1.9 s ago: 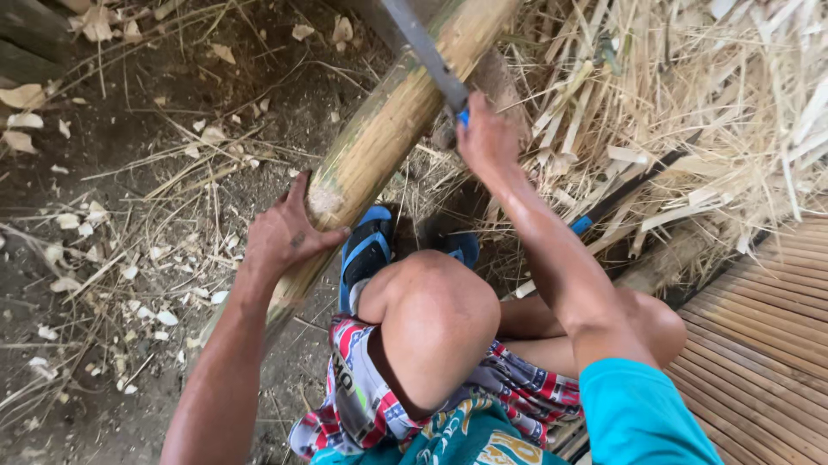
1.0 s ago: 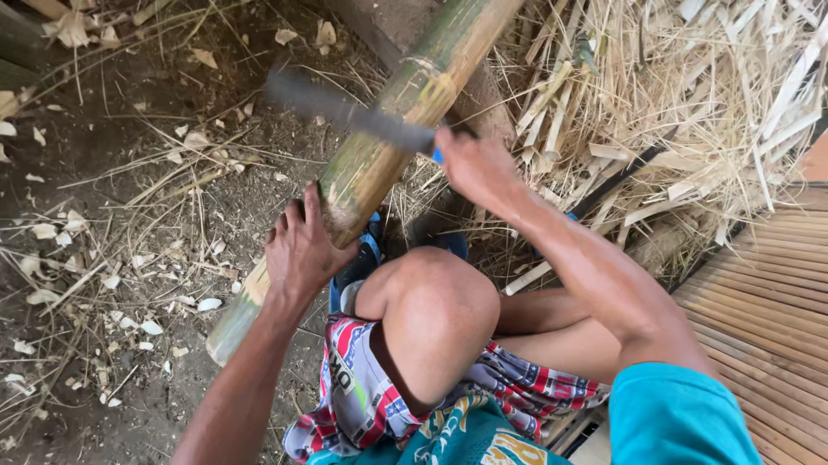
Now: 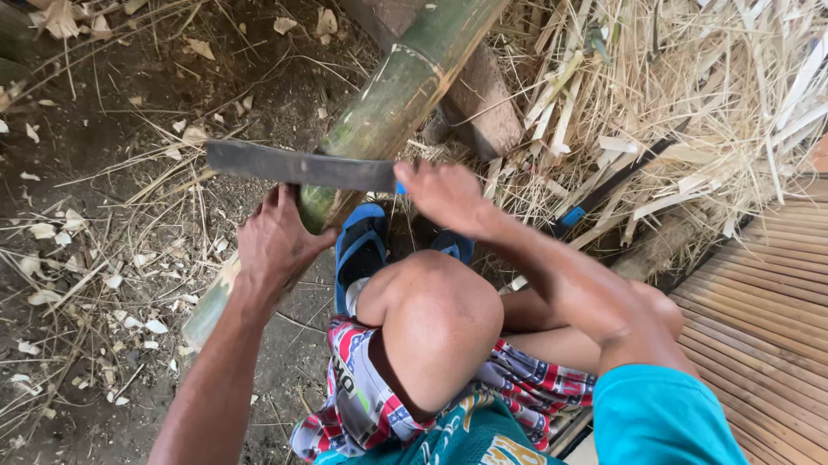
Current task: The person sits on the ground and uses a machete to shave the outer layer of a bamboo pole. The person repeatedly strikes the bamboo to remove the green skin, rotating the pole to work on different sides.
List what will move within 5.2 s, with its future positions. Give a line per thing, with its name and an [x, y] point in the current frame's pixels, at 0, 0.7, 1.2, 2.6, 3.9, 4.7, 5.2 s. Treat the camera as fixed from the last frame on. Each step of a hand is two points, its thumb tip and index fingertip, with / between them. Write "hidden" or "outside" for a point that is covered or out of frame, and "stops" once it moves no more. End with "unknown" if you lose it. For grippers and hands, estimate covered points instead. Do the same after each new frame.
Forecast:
machete with blue handle: [326, 171] [408, 47] [357, 107] [438, 55] [444, 56] [430, 73] [397, 66]
green bamboo pole: [364, 139] [358, 148] [352, 153] [370, 151] [373, 160] [366, 153] [361, 157]
left hand: [338, 233]/[288, 171] [339, 236]/[287, 174] [334, 232]/[288, 171] [341, 242]/[295, 183] [355, 249]/[304, 188] [340, 245]/[282, 182] [343, 238]/[285, 180]
right hand: [415, 171]/[422, 159] [459, 114]/[465, 111] [444, 139]/[445, 138] [484, 114]/[482, 109] [484, 123]/[483, 115] [468, 149]/[482, 129] [455, 146]/[456, 129]

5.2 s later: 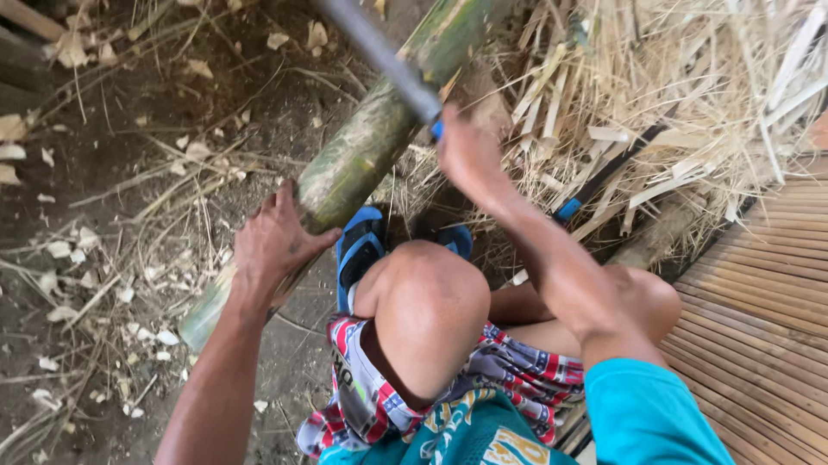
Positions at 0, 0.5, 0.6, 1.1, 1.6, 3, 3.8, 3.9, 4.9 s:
machete with blue handle: [388, 63] [423, 54] [341, 139] [334, 165] [321, 157] [397, 74] [407, 82] [411, 82] [471, 51]
green bamboo pole: [356, 155] [357, 151] [364, 124] [362, 137] [372, 132] [366, 166] [367, 166] [369, 168] [365, 151]
left hand: [341, 236]/[282, 181] [335, 235]/[286, 181] [332, 233]/[283, 180] [328, 235]/[282, 184] [338, 241]/[285, 197] [354, 246]/[299, 190] [356, 248]/[300, 192] [357, 249]/[301, 193] [462, 123]/[433, 30]
right hand: [450, 140]/[450, 124] [472, 128]/[472, 114] [430, 169]/[424, 167] [416, 160]/[422, 165] [412, 185]/[407, 169] [472, 121]/[467, 119] [479, 130]/[472, 122] [486, 124]/[478, 114] [489, 145]/[506, 126]

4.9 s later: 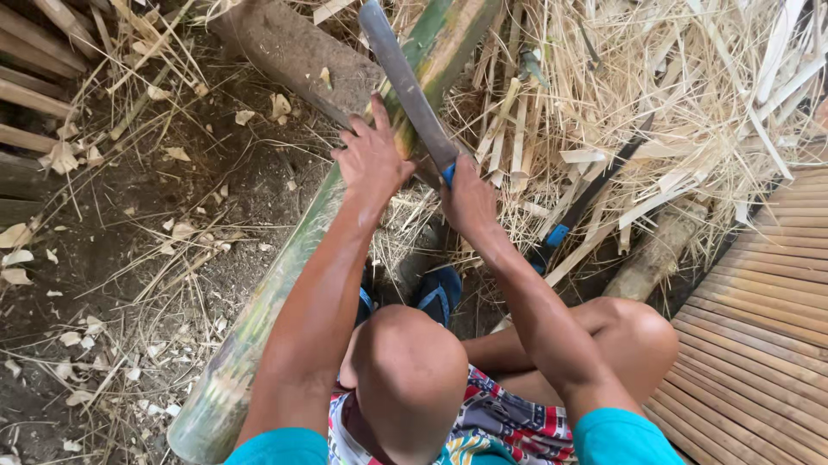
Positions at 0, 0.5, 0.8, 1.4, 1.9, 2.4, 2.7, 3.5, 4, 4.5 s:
machete with blue handle: [413, 101] [406, 101] [358, 125] [292, 247] [394, 83] [461, 76] [290, 249] [299, 206] [331, 167] [335, 139]
green bamboo pole: [323, 213] [330, 208] [308, 228] [318, 219] [316, 240] [309, 240] [314, 220] [308, 248] stops
left hand: [414, 170]/[368, 93] [334, 253]/[296, 188] [313, 283]/[271, 223] [310, 303]/[273, 253] [309, 308]/[271, 255] [310, 307]/[260, 249] [314, 304]/[263, 251] [321, 310]/[262, 255] stops
right hand: [449, 184]/[461, 164] [435, 181]/[453, 159] [406, 196]/[419, 173] [374, 222]/[366, 214] [436, 131]/[440, 126] [459, 135]/[473, 123] [376, 235]/[358, 222] [391, 220]/[382, 205] [413, 186]/[409, 182] [403, 178]/[398, 170]

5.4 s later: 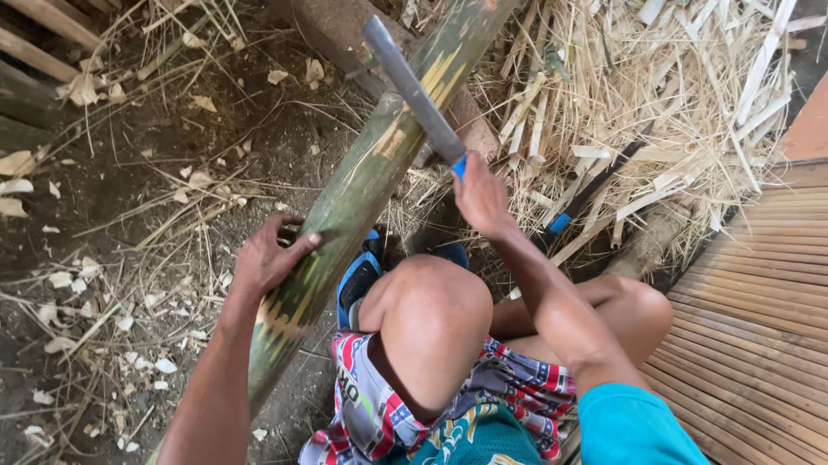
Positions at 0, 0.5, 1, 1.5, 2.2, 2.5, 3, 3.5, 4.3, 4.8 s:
machete with blue handle: [422, 107] [409, 82] [425, 56] [349, 108] [463, 57] [327, 174] [371, 105] [395, 72] [412, 78] [386, 90]
green bamboo pole: [347, 204] [328, 195] [332, 196] [330, 193] [337, 196] [339, 202] [336, 198] [334, 200] [326, 200] [330, 206]
left hand: [325, 249]/[294, 222] [329, 252]/[271, 201] [333, 253]/[277, 204] [330, 254]/[274, 207] [332, 256]/[278, 209] [340, 263]/[284, 211] [342, 260]/[285, 211] [344, 262]/[286, 210] [330, 251]/[282, 204] [340, 253]/[285, 204]
right hand: [459, 174]/[473, 159] [444, 158]/[457, 138] [446, 113]/[452, 109] [421, 159]/[418, 152] [465, 124]/[472, 113] [412, 192]/[411, 182] [448, 150]/[444, 140] [456, 120]/[454, 119] [451, 149]/[463, 125] [438, 158]/[440, 145]

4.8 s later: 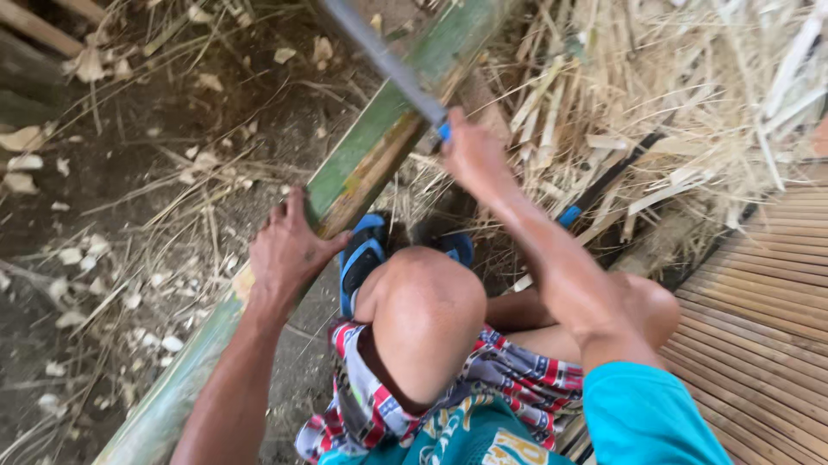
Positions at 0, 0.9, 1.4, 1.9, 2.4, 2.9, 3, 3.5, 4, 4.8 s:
machete with blue handle: [399, 74] [367, 78] [368, 100] [356, 154] [408, 77] [419, 50] [335, 125] [327, 169] [328, 160] [358, 127]
left hand: [348, 242]/[293, 191] [341, 239]/[286, 188] [350, 242]/[291, 189] [357, 245]/[295, 190] [339, 244]/[300, 184] [340, 247]/[282, 190] [338, 244]/[283, 191] [328, 242]/[280, 184] [351, 252]/[289, 193] [353, 247]/[291, 189]
right hand: [451, 145]/[453, 132] [442, 144]/[439, 136] [444, 157]/[444, 142] [444, 160]/[438, 146] [463, 147]/[468, 133] [445, 122]/[446, 116] [419, 160]/[416, 150] [404, 164]/[415, 168] [429, 171]/[423, 163] [443, 151]/[438, 145]

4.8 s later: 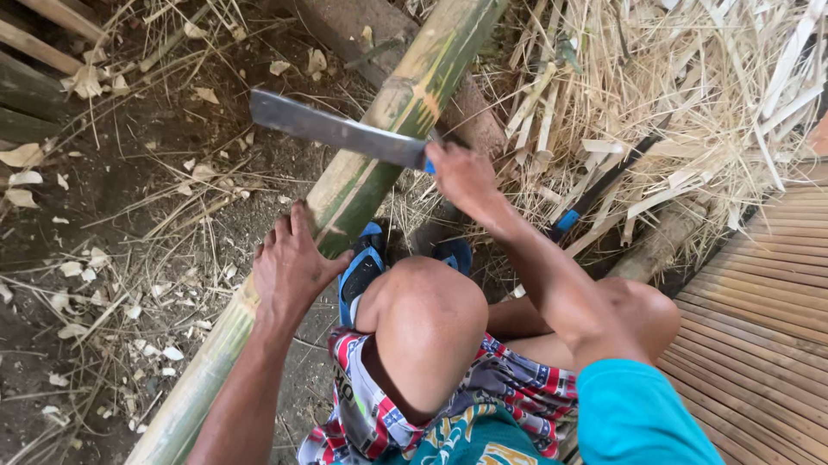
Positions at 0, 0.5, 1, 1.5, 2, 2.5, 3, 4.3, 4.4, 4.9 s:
machete with blue handle: [357, 137] [385, 97] [371, 76] [353, 106] [341, 191] [343, 190] [451, 54] [397, 63] [325, 151] [354, 133]
green bamboo pole: [347, 196] [332, 190] [330, 195] [341, 200] [336, 218] [341, 217] [349, 204] stops
left hand: [351, 254]/[290, 197] [331, 260]/[281, 199] [334, 261]/[278, 205] [343, 267]/[288, 208] [347, 263]/[290, 209] [351, 266]/[294, 206] [355, 274]/[299, 211] [349, 265]/[296, 205] stops
right hand: [440, 160]/[435, 154] [445, 160]/[448, 149] [434, 140]/[432, 130] [427, 164]/[428, 159] [428, 184]/[421, 183] [428, 180]/[421, 172] [492, 121]/[491, 99] [452, 113]/[454, 114] [420, 173]/[412, 158] [439, 150]/[433, 147]

